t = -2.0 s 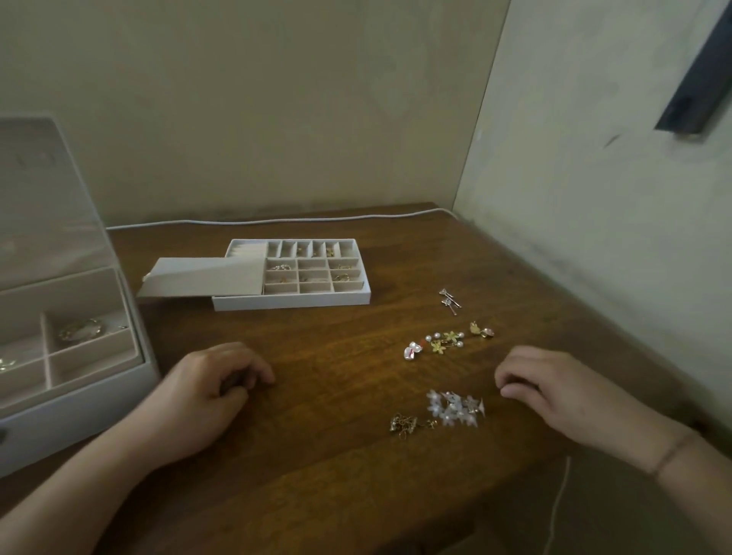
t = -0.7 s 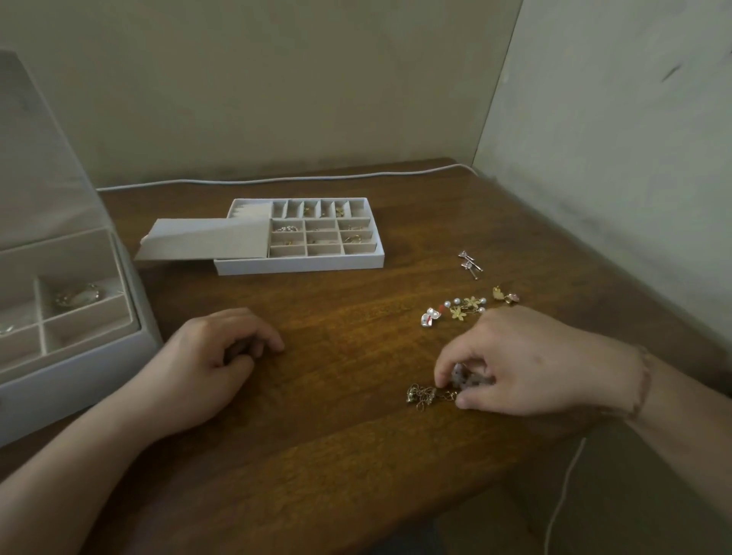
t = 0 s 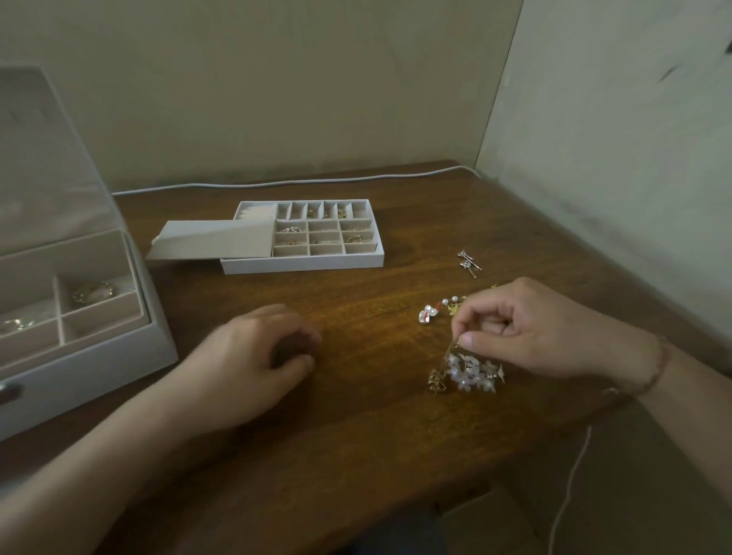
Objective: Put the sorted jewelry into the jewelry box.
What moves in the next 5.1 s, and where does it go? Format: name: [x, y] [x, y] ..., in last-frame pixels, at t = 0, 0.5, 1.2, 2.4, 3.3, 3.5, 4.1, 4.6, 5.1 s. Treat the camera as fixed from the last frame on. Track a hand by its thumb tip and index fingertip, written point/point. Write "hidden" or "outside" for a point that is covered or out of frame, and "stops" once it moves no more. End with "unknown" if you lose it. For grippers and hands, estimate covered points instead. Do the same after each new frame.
dark gold dangling earrings: [438, 377] [440, 362] [388, 381] hidden [369, 370] [368, 370] hidden hidden hidden
white flower cluster earrings: [474, 373] [474, 373] [483, 365] [492, 371] stops
small round stud earring: hidden hidden hidden hidden [524, 292] [516, 293] [431, 235] [274, 205] hidden
left hand: [312, 364]/[332, 343] [439, 370]/[440, 367] [411, 381]/[405, 382] [369, 358]/[380, 364] [353, 350]/[384, 351] [353, 350]/[384, 351] [367, 340]/[389, 344] [370, 321]/[384, 333] [384, 345]/[393, 339]
right hand: [455, 340]/[462, 350] [451, 326]/[451, 332] [518, 360]/[517, 357] [503, 293]/[504, 279] [527, 299]/[520, 282] [518, 293]/[520, 292] [423, 233]/[450, 248] [272, 205]/[287, 212] [375, 191]/[359, 195]

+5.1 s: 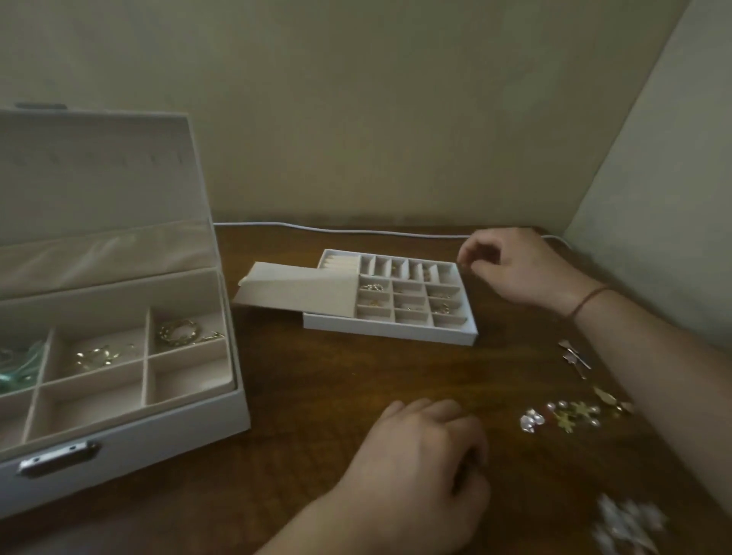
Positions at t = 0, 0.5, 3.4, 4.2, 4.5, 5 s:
dark gold dangling earrings: hidden hidden hidden hidden [441, 446] [459, 447]
gold and pink earrings: [612, 400] [612, 400] [612, 400] [612, 400] [598, 389] [600, 391]
right hand: [473, 263]/[455, 265] [537, 449]/[509, 404] unknown

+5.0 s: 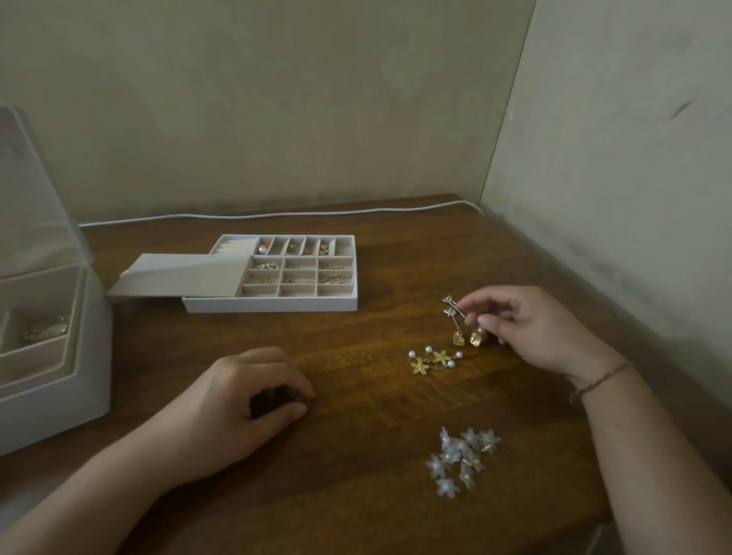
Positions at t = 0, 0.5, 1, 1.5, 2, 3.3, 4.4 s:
dark gold dangling earrings: [309, 403] [305, 398] [306, 398] [303, 394] hidden [293, 400] [288, 403]
gold and pink earrings: [469, 338] [463, 351] [473, 342] [471, 327] [382, 240] [339, 292] [339, 292]
left hand: [301, 416]/[319, 401] [297, 406]/[315, 393] [297, 404]/[314, 392] [297, 401]/[313, 390] [302, 394]/[316, 384] [299, 378]/[316, 359] [286, 405]/[299, 397]
right hand: [478, 319]/[455, 306] [471, 368]/[440, 338] [468, 337]/[460, 342] [474, 324]/[463, 319] [386, 234]/[377, 227] [339, 280]/[334, 273] [432, 370]/[425, 357]

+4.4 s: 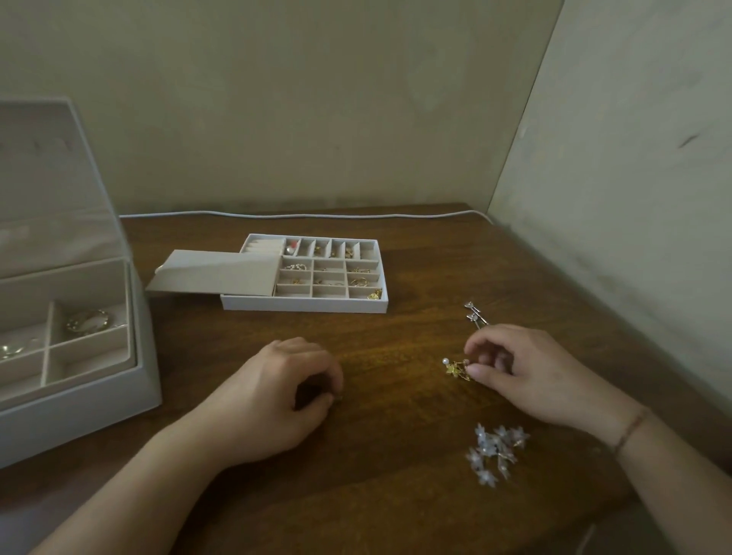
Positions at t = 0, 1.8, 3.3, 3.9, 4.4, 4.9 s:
gold flower pearl earrings: [457, 368] hidden outside stops

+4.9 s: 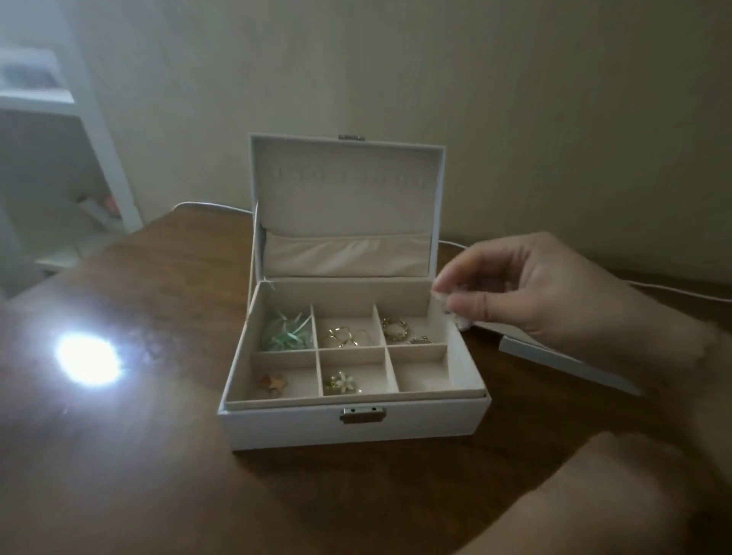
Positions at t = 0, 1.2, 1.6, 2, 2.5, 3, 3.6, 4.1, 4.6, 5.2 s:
dark gold dangling earrings: hidden hidden hidden outside outside [689, 336] outside stops
silver bow earrings: outside outside outside outside outside outside outside outside outside [700, 430]

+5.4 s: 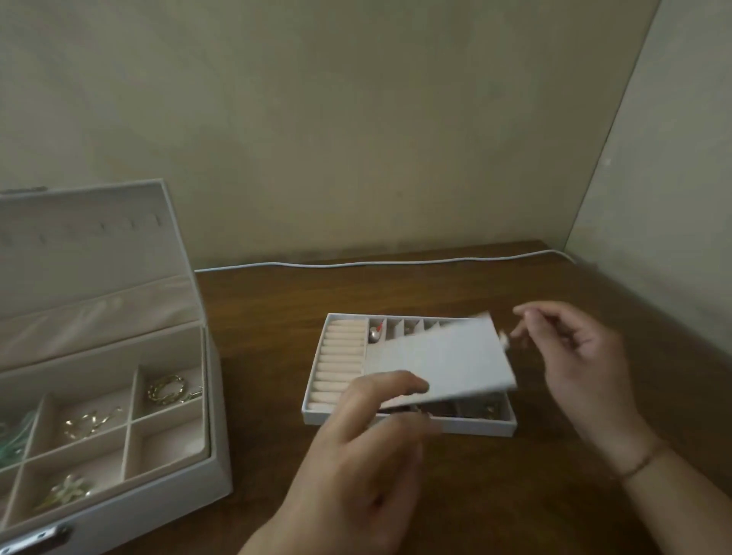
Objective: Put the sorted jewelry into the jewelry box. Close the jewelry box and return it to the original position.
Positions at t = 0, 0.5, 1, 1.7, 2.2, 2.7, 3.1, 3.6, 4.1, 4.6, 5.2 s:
white compartment tray with flap: [409, 373] [409, 373] [409, 373] [409, 373] [410, 365] [328, 340] [15, 434] [21, 448] [33, 440] [27, 454] outside
left hand: [421, 438]/[441, 422] [422, 433]/[428, 367] [428, 446]/[430, 383] [396, 425]/[327, 341] [376, 411]/[308, 333] [247, 421]/[193, 380] outside outside outside outside outside
right hand: [526, 315]/[511, 313] [474, 402]/[468, 344] [473, 405]/[463, 340] [498, 431]/[485, 335] [475, 422]/[468, 344] [409, 415]/[402, 326] [112, 472]/[132, 374] [93, 473]/[133, 388] [124, 464]/[154, 378] [85, 493]/[147, 414] [137, 197]/[148, 210]

